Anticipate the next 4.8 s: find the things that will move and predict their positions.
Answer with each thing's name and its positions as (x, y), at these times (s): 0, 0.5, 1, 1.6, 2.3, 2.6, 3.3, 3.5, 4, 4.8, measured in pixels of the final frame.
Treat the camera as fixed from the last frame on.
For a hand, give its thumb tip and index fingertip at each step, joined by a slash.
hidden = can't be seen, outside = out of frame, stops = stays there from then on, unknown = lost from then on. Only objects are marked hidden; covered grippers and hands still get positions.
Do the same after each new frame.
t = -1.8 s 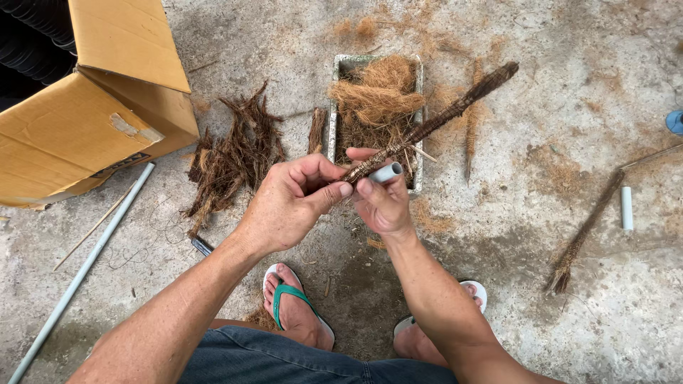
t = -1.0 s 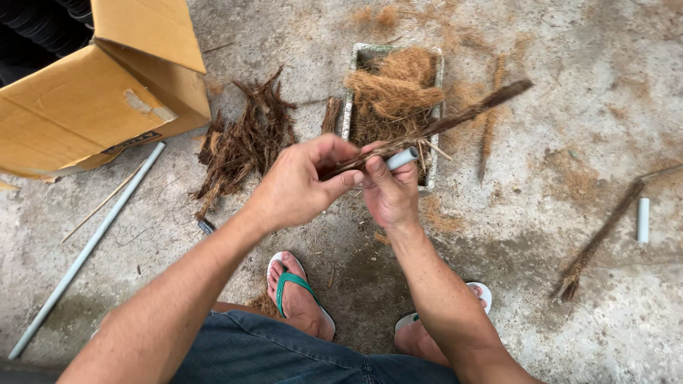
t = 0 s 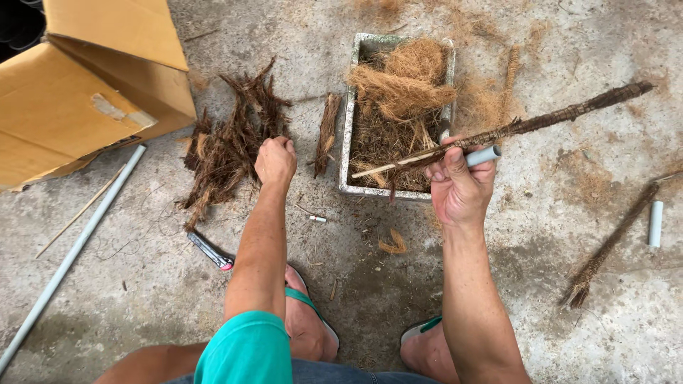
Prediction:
fiber-wrapped wooden stick: (504, 131) (499, 133) (497, 133) (494, 133) (478, 123) (463, 118) (466, 120) (471, 125) (476, 136) (504, 147)
short gray PVC pipe: (480, 157) (477, 158) (474, 158) (472, 158) (458, 147) (446, 139) (446, 142) (450, 148) (458, 159) (486, 171)
strip of dark palm fiber: hidden hidden hidden hidden (245, 85) (266, 65) (227, 54) (240, 65) (221, 46) (324, 161)
left hand: (290, 142)/(287, 143) (283, 147)/(282, 150) (257, 125)/(244, 123) (241, 125)/(238, 123) (240, 88)/(244, 85) (262, 71)/(258, 68) (220, 35)/(218, 26) (238, 53)/(236, 50) (217, 23)/(221, 21) (327, 171)/(307, 141)
right hand: (460, 155)/(462, 153) (455, 156)/(453, 155) (452, 158)/(451, 153) (451, 160)/(452, 154) (438, 149)/(430, 140) (424, 144)/(420, 133) (425, 148)/(423, 135) (427, 152)/(423, 139) (435, 162)/(430, 152) (459, 173)/(453, 178)

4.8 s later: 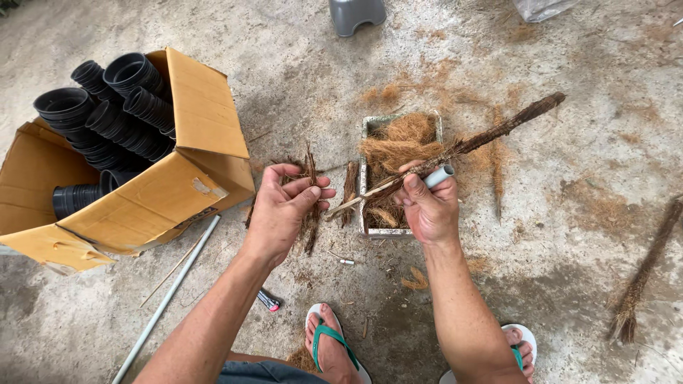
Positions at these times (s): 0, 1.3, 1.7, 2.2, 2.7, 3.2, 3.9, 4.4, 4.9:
fiber-wrapped wooden stick: (446, 156) (452, 155) (446, 153) (421, 166) (422, 168) (421, 168) (408, 165) (407, 170) (400, 161)
short gray PVC pipe: (438, 176) (446, 175) (435, 176) (407, 189) (404, 192) (403, 194) (390, 199) (382, 202) (382, 198)
strip of dark palm fiber: (312, 181) (295, 191) (321, 207) (341, 210) hidden hidden hidden hidden hidden
left hand: (314, 187)/(300, 169) (303, 196)/(309, 175) (324, 199)/(332, 186) (351, 215)/(348, 200) (361, 216)/(362, 200) (361, 216)/(360, 202) (356, 210)/(353, 208) (351, 216)/(351, 194) (349, 211)/(357, 199)
right hand: (417, 181)/(414, 186) (426, 178)/(427, 182) (414, 180)/(410, 182) (385, 199)/(378, 189) (378, 203)/(375, 191) (377, 204)/(372, 192) (368, 208)/(379, 218) (360, 208)/(353, 203) (366, 205)/(363, 183)

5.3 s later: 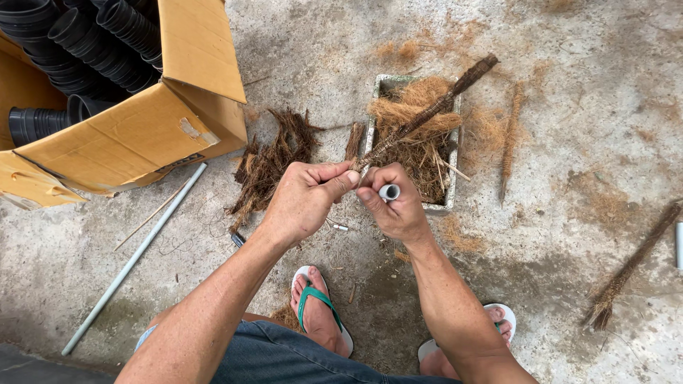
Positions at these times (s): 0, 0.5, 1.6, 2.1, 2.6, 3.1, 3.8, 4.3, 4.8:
fiber-wrapped wooden stick: (403, 130) (353, 161) (349, 152) (342, 212) (383, 199) (345, 153) (375, 224) (378, 158) (336, 182)
short gray PVC pipe: (390, 192) (350, 223) (349, 226) (370, 226) (399, 176) (346, 225) (381, 191) (369, 203) (337, 233)
left hand: (355, 178)/(356, 167) (333, 172)/(331, 165) (321, 169)/(324, 165) (317, 213)/(316, 213) (349, 205)/(354, 196) (311, 175)/(312, 174) (337, 225)/(336, 225) (335, 188)/(331, 186) (316, 187)/(314, 195)
right hand: (364, 193)/(375, 191) (350, 216)/(355, 214) (324, 217)/(341, 226) (350, 214)/(368, 222) (373, 188)/(386, 195) (328, 218)/(341, 226) (353, 208)/(373, 213) (344, 200)/(355, 212) (335, 224)/(342, 223)

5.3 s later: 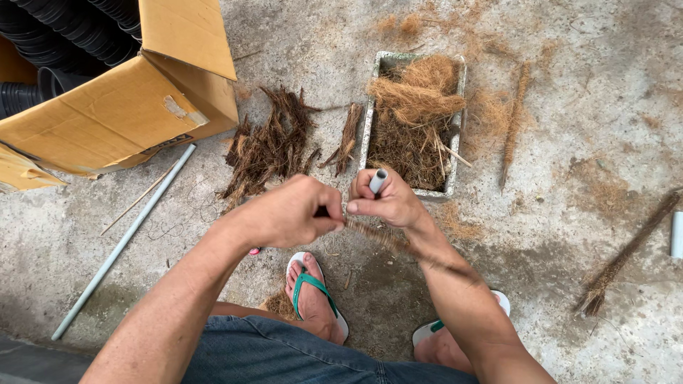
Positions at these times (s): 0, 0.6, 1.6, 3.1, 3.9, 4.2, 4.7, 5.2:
fiber-wrapped wooden stick: (368, 231) (358, 126) (390, 137) (385, 129) (403, 143) stops
short gray PVC pipe: (378, 181) (358, 203) (382, 174) (377, 167) (397, 175) (394, 176) (393, 176) (397, 171)
left hand: (331, 231)/(333, 232) (319, 163)/(313, 161) (335, 173)/(332, 169) (338, 166)/(331, 163) (348, 192)/(352, 165) (338, 176)/(354, 175) (337, 203)/(344, 176) (351, 187)/(343, 177)
right hand: (352, 206)/(372, 202) (329, 201)/(351, 210) (355, 180)/(368, 192) (354, 176)/(353, 161) (368, 177)/(375, 189) (364, 179)/(368, 190) (364, 180)/(364, 185) (368, 171)/(375, 182)

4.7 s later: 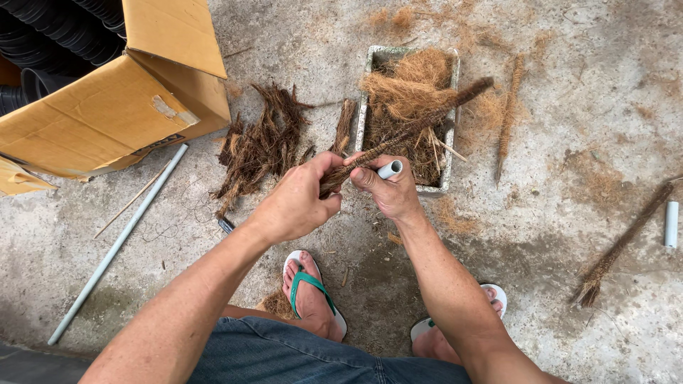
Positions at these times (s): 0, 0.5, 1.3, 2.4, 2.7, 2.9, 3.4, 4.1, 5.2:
fiber-wrapped wooden stick: (397, 139) (398, 137) (387, 111) (355, 246) (402, 188) (370, 126) (329, 202) (381, 143) (421, 198)
short gray PVC pipe: (390, 170) (394, 164) (380, 181) (378, 184) (381, 176) (367, 177) (349, 219) (365, 185) (379, 173)
left hand: (333, 200)/(340, 171) (347, 182)/(338, 173) (337, 159)/(336, 156) (317, 233)/(316, 236) (340, 199)/(340, 203) (322, 160)/(322, 164) (302, 197)/(305, 201) (326, 170)/(325, 171) (340, 204)/(343, 204)
right hand: (360, 175)/(361, 180) (364, 165)/(371, 177) (354, 176)/(363, 187) (351, 203)/(375, 198) (355, 187)/(366, 196) (343, 178)/(353, 191) (330, 207)/(347, 210) (335, 183)/(346, 194) (361, 189)/(369, 193)

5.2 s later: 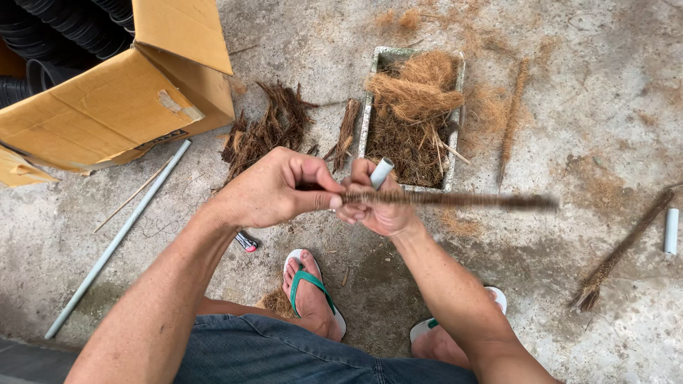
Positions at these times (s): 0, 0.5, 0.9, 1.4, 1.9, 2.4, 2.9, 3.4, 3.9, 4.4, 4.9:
fiber-wrapped wooden stick: (422, 198) (401, 122) (402, 119) (359, 76) (334, 181) (397, 212) (361, 122) (352, 219) (408, 171) (364, 127) (345, 222)
short gray PVC pipe: (380, 173) (386, 159) (390, 159) (359, 188) (352, 213) (389, 166) (345, 188) (361, 193) (378, 166) (343, 202) (358, 195)
left hand: (340, 203)/(343, 203) (345, 168)/(342, 146) (343, 167)/(343, 159) (309, 133)/(307, 130) (298, 175)/(311, 182) (337, 203)/(344, 199) (312, 149)/(311, 141) (310, 207)/(322, 207) (329, 188)/(336, 186) (309, 160)/(310, 151) (299, 205)/(312, 208)
right hand: (361, 188)/(369, 192) (361, 162)/(357, 156) (370, 165)/(372, 164) (336, 185)/(348, 195) (336, 193)/(349, 206) (360, 182)/(380, 185) (323, 191)/(336, 197) (343, 198)/(356, 197) (357, 178)/(359, 189) (323, 202)/(341, 203) (337, 200)/(356, 199)

